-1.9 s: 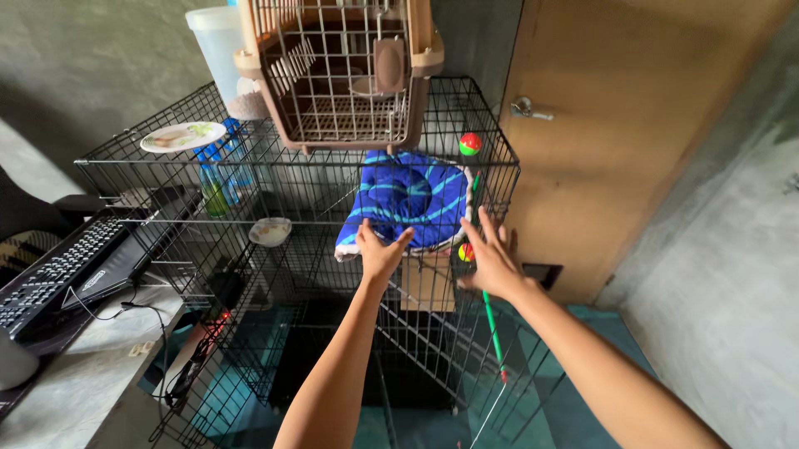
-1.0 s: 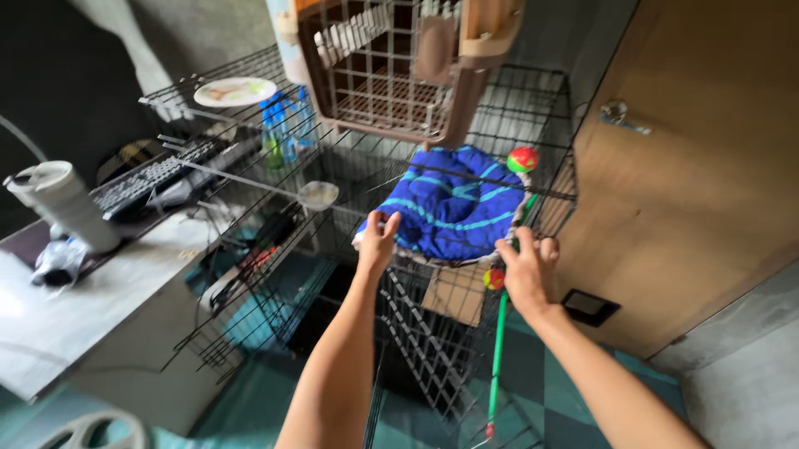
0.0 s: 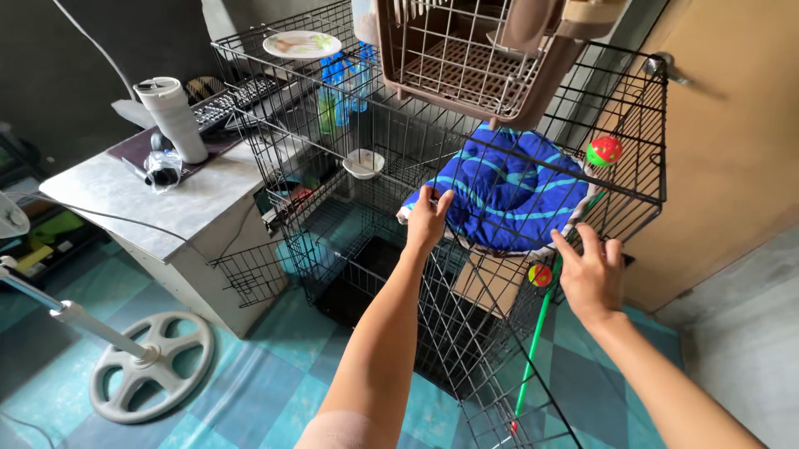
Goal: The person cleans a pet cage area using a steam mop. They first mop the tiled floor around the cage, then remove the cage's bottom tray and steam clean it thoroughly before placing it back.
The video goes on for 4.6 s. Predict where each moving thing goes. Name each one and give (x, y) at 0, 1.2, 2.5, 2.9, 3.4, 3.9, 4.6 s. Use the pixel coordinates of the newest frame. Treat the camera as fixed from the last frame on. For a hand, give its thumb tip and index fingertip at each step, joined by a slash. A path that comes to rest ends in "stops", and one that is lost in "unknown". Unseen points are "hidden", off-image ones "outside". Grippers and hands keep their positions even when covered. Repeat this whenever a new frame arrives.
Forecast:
black wire pet cage: (424, 218) (475, 244) (505, 260) (501, 270) (505, 268) (490, 270) (430, 296)
left hand: (450, 195)/(438, 199) (431, 231)/(399, 212) (453, 231)/(427, 212) (454, 242)/(431, 228) (463, 252)/(448, 248) (497, 262)/(478, 261) (445, 285)/(425, 291)
right hand: (569, 255)/(553, 234) (567, 283)/(584, 287) (592, 301)/(624, 323) (591, 308)/(617, 312) (604, 304)/(631, 295) (632, 289)/(657, 291) (582, 300)/(603, 307)

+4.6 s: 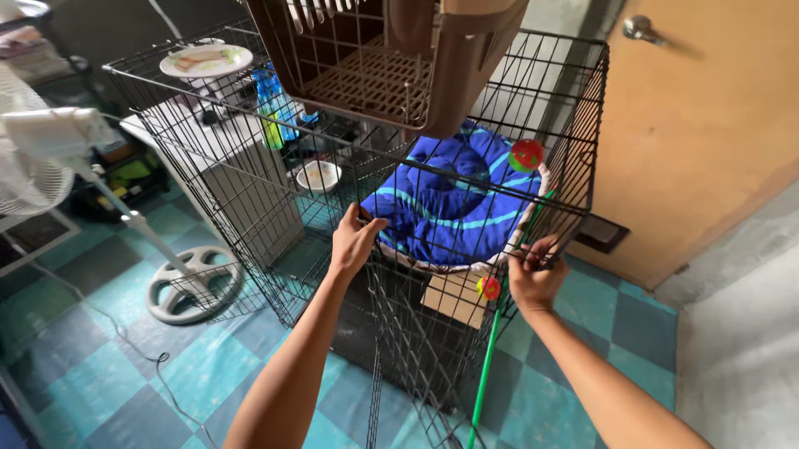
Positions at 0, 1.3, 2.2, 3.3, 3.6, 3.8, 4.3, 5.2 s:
black wire pet cage: (368, 231) (342, 222) (347, 230) (413, 275) stops
left hand: (384, 223)/(367, 228) (326, 202)/(292, 179) (301, 209)/(289, 202) (510, 343)/(511, 332) (626, 396)/(616, 394) outside outside outside
right hand: (515, 249)/(532, 255) (434, 235)/(454, 243) (405, 247)/(423, 246) (548, 338)/(553, 331) outside outside unknown

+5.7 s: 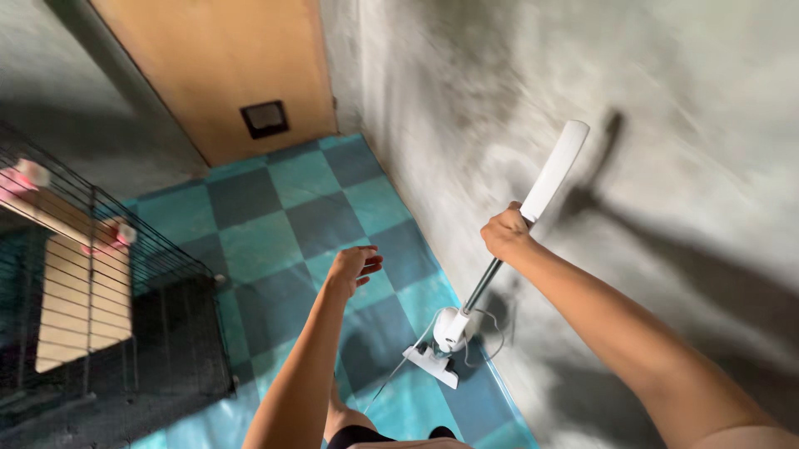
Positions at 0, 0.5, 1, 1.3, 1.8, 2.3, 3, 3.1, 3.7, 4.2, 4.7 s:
white steam mop: (487, 279) (414, 193) (363, 145) (334, 113) (273, 83) (239, 116) (240, 145) (243, 147) (221, 133) (236, 122) (228, 121)
left hand: (370, 252)/(376, 250) (297, 188)/(302, 187) (266, 177)/(271, 175) (235, 177)/(240, 174) (182, 138)/(187, 136) (183, 145)/(189, 147) (203, 154)/(204, 154) (221, 156)/(217, 158) (225, 126)/(215, 124) (235, 117)/(223, 104) (233, 147)/(220, 142)
right hand: (508, 239)/(507, 241) (439, 167)/(441, 175) (361, 110)/(364, 115) (325, 76)/(328, 78) (264, 55)/(269, 58) (220, 84)/(225, 87) (222, 122)/(224, 123) (220, 126)/(222, 127) (198, 118)/(191, 122) (216, 107)/(211, 102) (207, 99)/(216, 98)

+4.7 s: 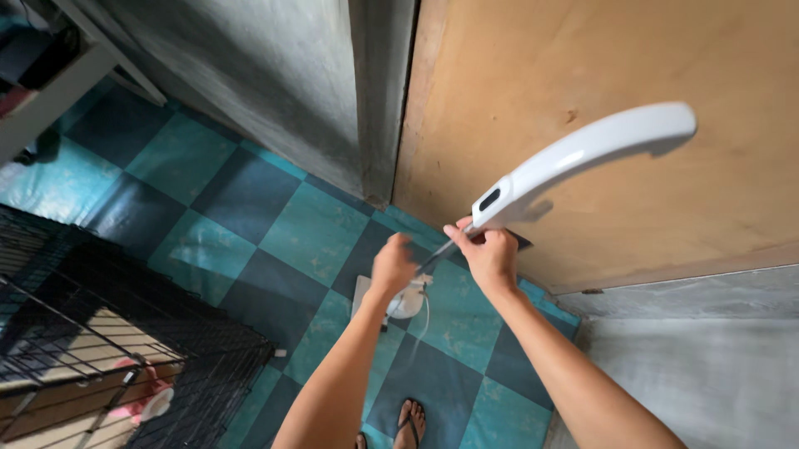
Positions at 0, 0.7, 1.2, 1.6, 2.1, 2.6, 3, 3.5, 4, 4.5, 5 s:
white steam mop: (443, 252) (427, 217) (426, 215) (418, 224) (401, 247) (414, 262) (410, 256) (382, 254) (375, 247) (331, 212) (359, 210)
left hand: (416, 258)/(409, 234) (426, 238)/(416, 241) (423, 239)/(413, 237) (433, 223)/(417, 214) (425, 230)/(418, 216) (429, 266)/(433, 224) (427, 259)/(423, 244) (402, 230)/(405, 230) (403, 199)/(409, 205) (353, 139)/(333, 158) (395, 200)/(396, 179)
right hand: (448, 228)/(460, 231) (418, 284)/(427, 277) (416, 274)/(418, 283) (479, 240)/(471, 245) (479, 275)/(478, 264) (451, 231)/(445, 234) (443, 270)/(437, 226) (431, 262)/(423, 250) (418, 270)/(400, 247) (480, 247)/(478, 245) (435, 203)/(425, 201)

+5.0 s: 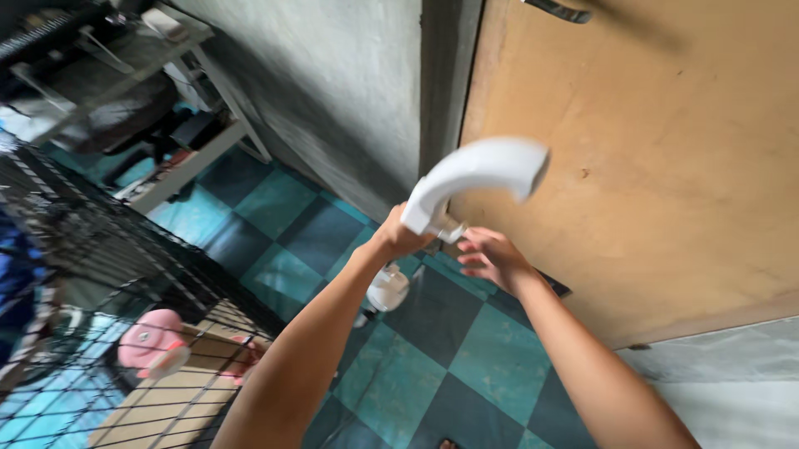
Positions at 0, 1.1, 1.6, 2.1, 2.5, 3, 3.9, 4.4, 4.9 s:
white steam mop: (409, 237) (408, 251) (400, 254) (422, 274) (397, 254) (391, 252) (360, 251) (336, 234) (314, 210)
left hand: (437, 230)/(438, 214) (415, 261)/(408, 250) (378, 295)/(379, 291) (381, 291)/(373, 289) (369, 251)/(365, 238) (434, 236)/(421, 221) (409, 266)/(397, 241) (370, 246)/(369, 229) (348, 223)/(342, 204)
right hand: (471, 236)/(463, 236) (409, 243)/(413, 234) (398, 241)/(398, 255) (401, 235)/(407, 256) (402, 231)/(402, 254) (471, 250)/(455, 236) (401, 271)/(422, 275) (367, 254)/(378, 257) (352, 223)/(360, 224)

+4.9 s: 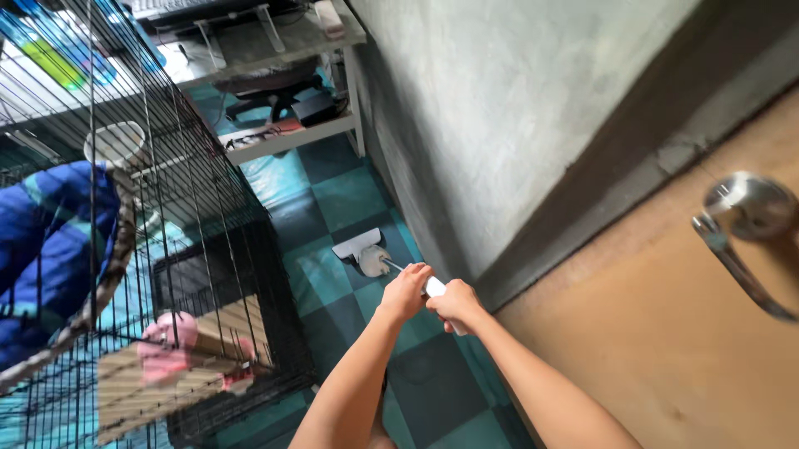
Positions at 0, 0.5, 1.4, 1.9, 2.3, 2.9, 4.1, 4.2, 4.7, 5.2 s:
white steam mop: (403, 271) (346, 205) (281, 158) (284, 148) (322, 150) (321, 159) (370, 225) stops
left hand: (427, 296)/(431, 276) (370, 227)/(373, 211) (305, 182)/(305, 169) (310, 177)/(310, 160) (355, 181)/(354, 160) (347, 184)/(350, 176) (395, 259)/(397, 232) (392, 257)/(393, 232) (389, 260)/(391, 241) (393, 269)/(399, 256)
right hand: (432, 306)/(439, 310) (371, 234)/(378, 239) (304, 198)/(309, 200) (308, 187)/(312, 190) (349, 182)/(352, 185) (345, 200)/(349, 203) (390, 257)/(395, 259) (387, 256)/(391, 260) (387, 274)/(390, 276) (390, 291)/(392, 294)

